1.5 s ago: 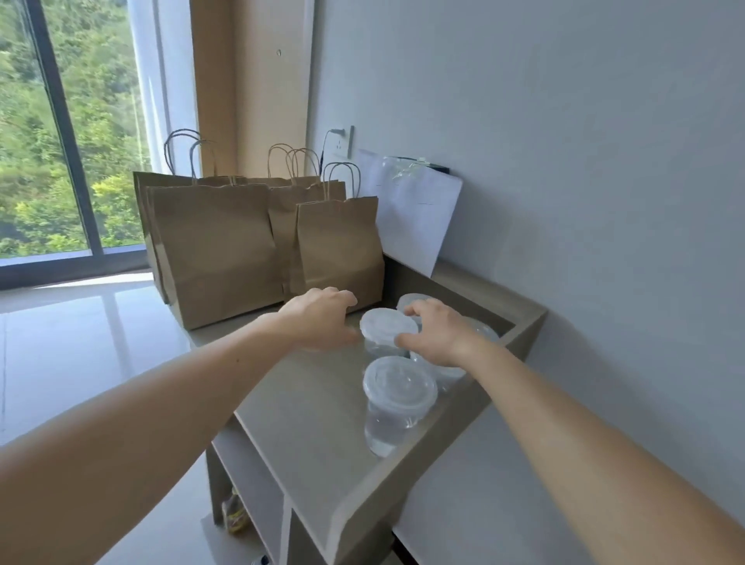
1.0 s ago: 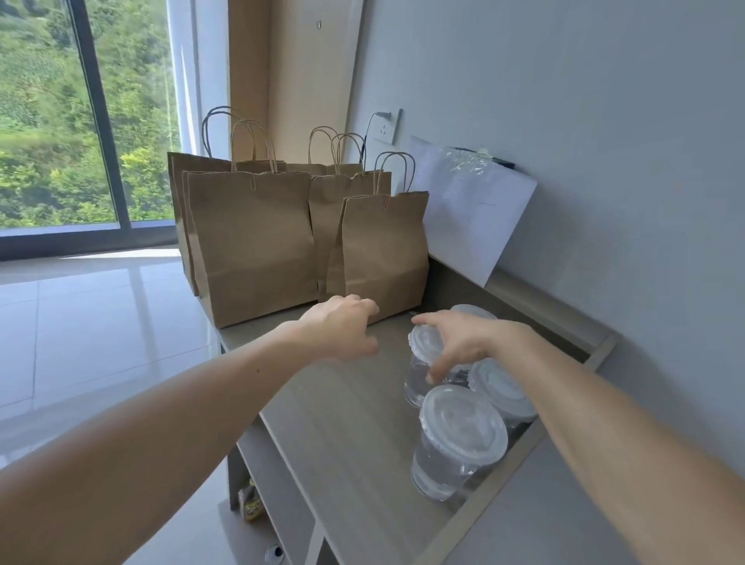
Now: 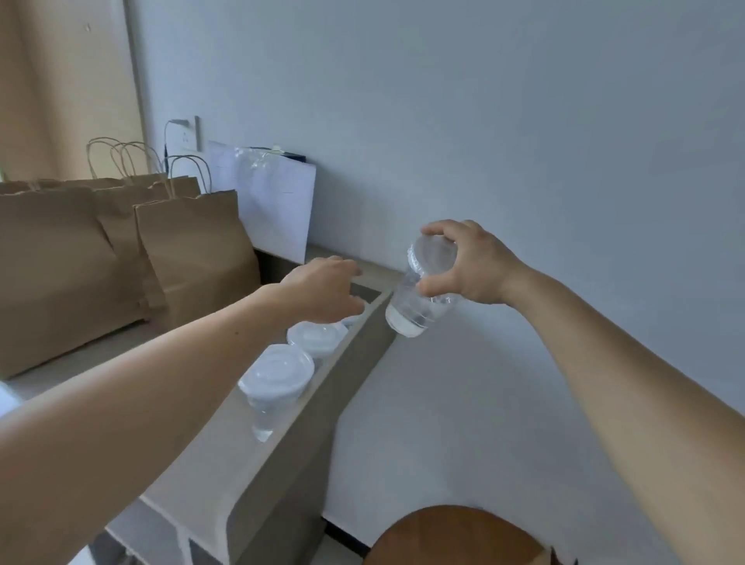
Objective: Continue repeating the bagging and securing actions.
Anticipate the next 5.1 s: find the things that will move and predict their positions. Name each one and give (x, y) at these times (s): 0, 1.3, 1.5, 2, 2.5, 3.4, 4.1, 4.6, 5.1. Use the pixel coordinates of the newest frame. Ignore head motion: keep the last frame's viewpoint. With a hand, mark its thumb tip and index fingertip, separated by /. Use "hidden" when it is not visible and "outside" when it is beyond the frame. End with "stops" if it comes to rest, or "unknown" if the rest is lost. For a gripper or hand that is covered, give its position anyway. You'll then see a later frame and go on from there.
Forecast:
clear lidded plastic cup: (420, 285) (593, 545) (604, 561) outside outside outside stops
left hand: (360, 300)/(360, 268) outside outside outside outside outside outside outside outside
right hand: (417, 286)/(421, 228) (578, 555)/(568, 489) outside/(574, 502) outside outside outside outside outside outside

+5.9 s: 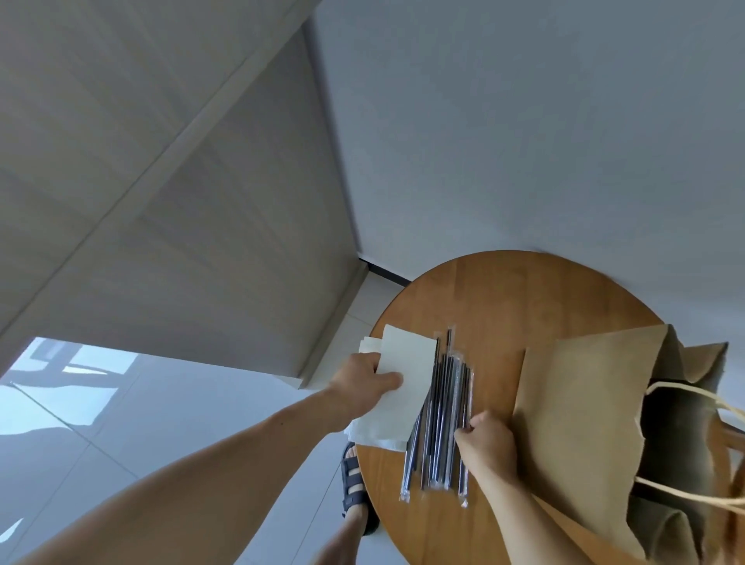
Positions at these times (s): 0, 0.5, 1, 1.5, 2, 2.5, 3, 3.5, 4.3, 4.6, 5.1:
brown paper bag with handles: (617, 437) (617, 437) (617, 437) (617, 437) (617, 437) (611, 454) (622, 486) (621, 469) (644, 465) (629, 463) (624, 441)
white paper napkin: (402, 384) (418, 357) (481, 331) (569, 344) (703, 312) outside (698, 357) (626, 385) (604, 443) (648, 470) hidden
wrapped black straw: (467, 433) (476, 396) (494, 345) (570, 363) (715, 332) outside (699, 380) (625, 422) (608, 449) (646, 468) hidden
left hand: (401, 374)/(398, 374) (412, 349)/(414, 346) (485, 314)/(491, 316) (573, 308)/(570, 296) (686, 274)/(654, 273) (676, 501)/(604, 410) (596, 420)/(590, 442) (583, 427)/(575, 446) (582, 419)/(581, 446) (615, 424)/(615, 437) (727, 540)/(672, 458)
right hand: (462, 434)/(470, 433) (466, 393)/(474, 397) (476, 341)/(489, 339) (543, 348)/(559, 330) (658, 310)/(664, 301) outside (670, 377)/(674, 382) (617, 414)/(622, 420) (616, 403)/(609, 389) (665, 393)/(662, 383) (713, 400)/(658, 423)

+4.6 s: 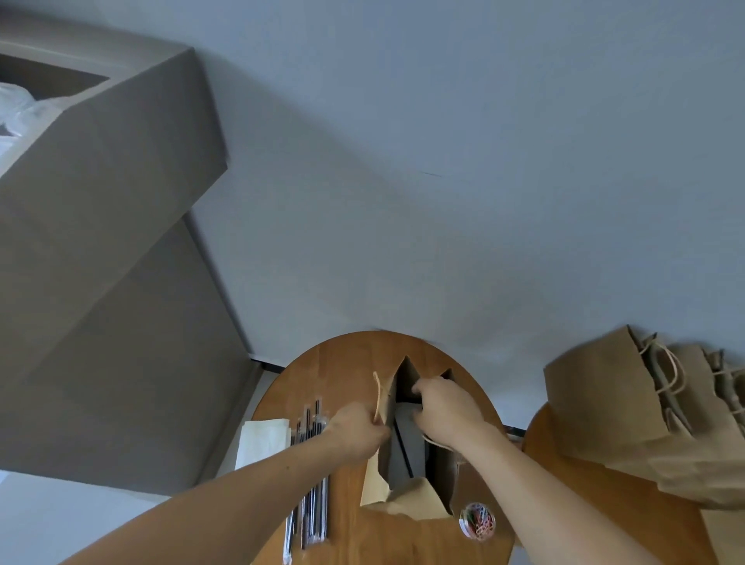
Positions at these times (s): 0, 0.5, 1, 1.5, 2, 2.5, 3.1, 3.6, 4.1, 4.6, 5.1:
brown paper bag with handles: (410, 454) (413, 440) (426, 453) (448, 434) (455, 423) (459, 424) (456, 427) (437, 433) (435, 431) (437, 429) (435, 425)
left hand: (386, 426)/(385, 433) (438, 474)/(424, 441) (412, 423)/(411, 436) (420, 410)/(423, 410) (423, 392)/(411, 405) (423, 394)/(412, 405) (424, 396)/(415, 408) (419, 397)/(415, 406) (419, 394)/(417, 403) (421, 399)/(420, 398) (423, 389)/(421, 395)
right hand: (410, 401)/(413, 396) (432, 399)/(414, 421) (444, 415)/(445, 390) (457, 407)/(461, 407) (502, 454)/(495, 455) (483, 509)/(492, 527) (477, 473)/(472, 458) (445, 402)/(440, 398) (445, 402)/(450, 403) (444, 389)/(440, 383) (437, 390)/(435, 386)

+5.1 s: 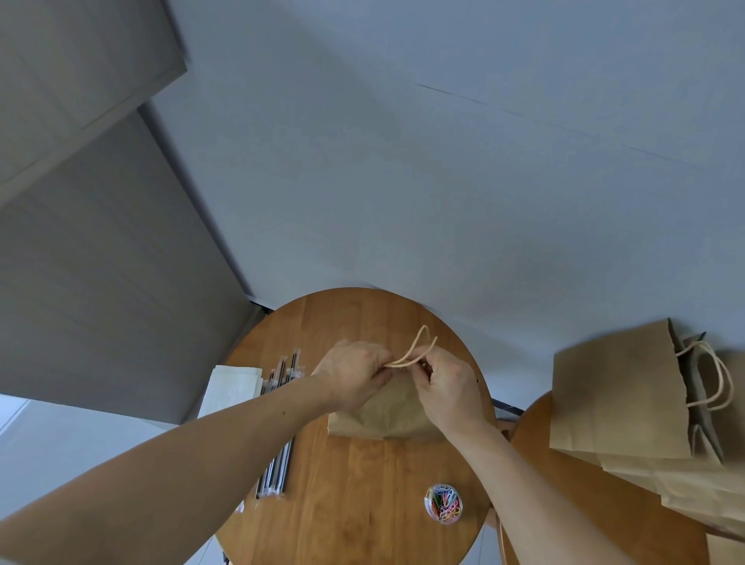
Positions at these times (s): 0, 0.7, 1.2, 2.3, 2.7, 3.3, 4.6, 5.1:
right hand: (409, 364)/(406, 360) (409, 360)/(406, 357) (402, 371)/(402, 371) (401, 371)/(392, 369) (407, 369)/(405, 370) (413, 372)/(415, 371) (418, 353)/(411, 344) (412, 365)/(410, 364)

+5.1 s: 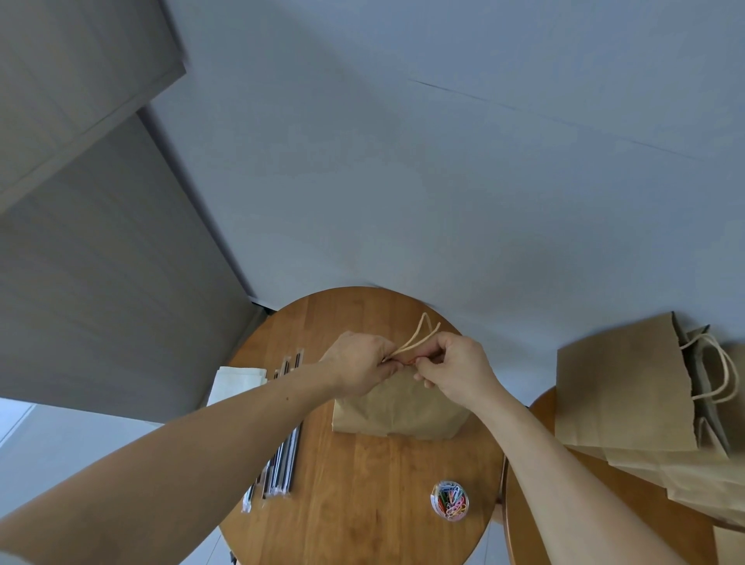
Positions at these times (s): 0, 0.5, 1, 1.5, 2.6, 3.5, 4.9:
left hand: (398, 358)/(387, 369) (400, 358)/(393, 365) (397, 357)/(386, 363) (393, 353)/(380, 362) (397, 351)/(387, 363) (345, 370)/(348, 374) unknown
right hand: (417, 362)/(414, 362) (423, 356)/(429, 354) (422, 355)/(412, 347) (401, 353)/(401, 348) (404, 365)/(408, 364) (456, 390)/(455, 392) unknown

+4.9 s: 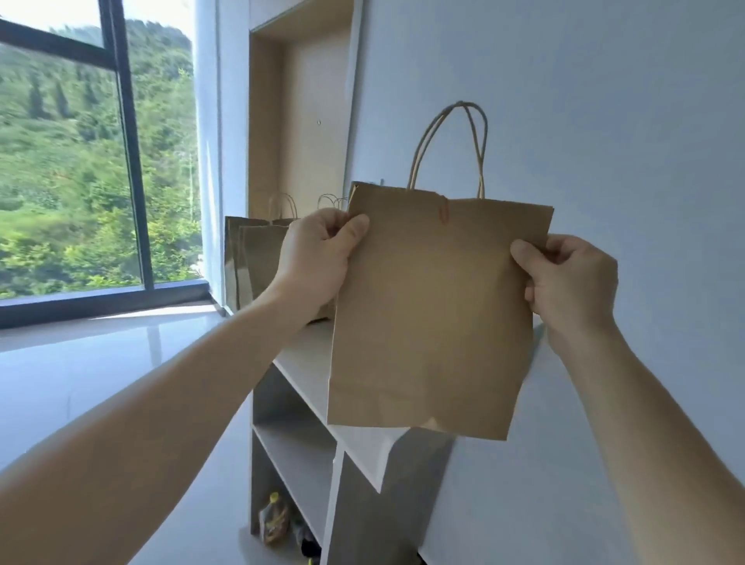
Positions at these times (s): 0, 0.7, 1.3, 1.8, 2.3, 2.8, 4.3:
brown paper bag with handles: (433, 312) (295, 273) (298, 280) (300, 281) (293, 275) hidden hidden
red paper clip: (443, 209) (291, 221) (297, 233) (301, 237) (303, 238) hidden hidden
left hand: (364, 218)/(364, 235) (249, 238)/(248, 252) (268, 254)/(266, 265) (272, 254)/(269, 263) (369, 276)/(363, 267) (725, 516)/(704, 467) unknown
right hand: (516, 241)/(525, 245) (338, 236)/(337, 236) (342, 238)/(336, 234) (337, 248)/(347, 234) (392, 296)/(408, 276) outside unknown

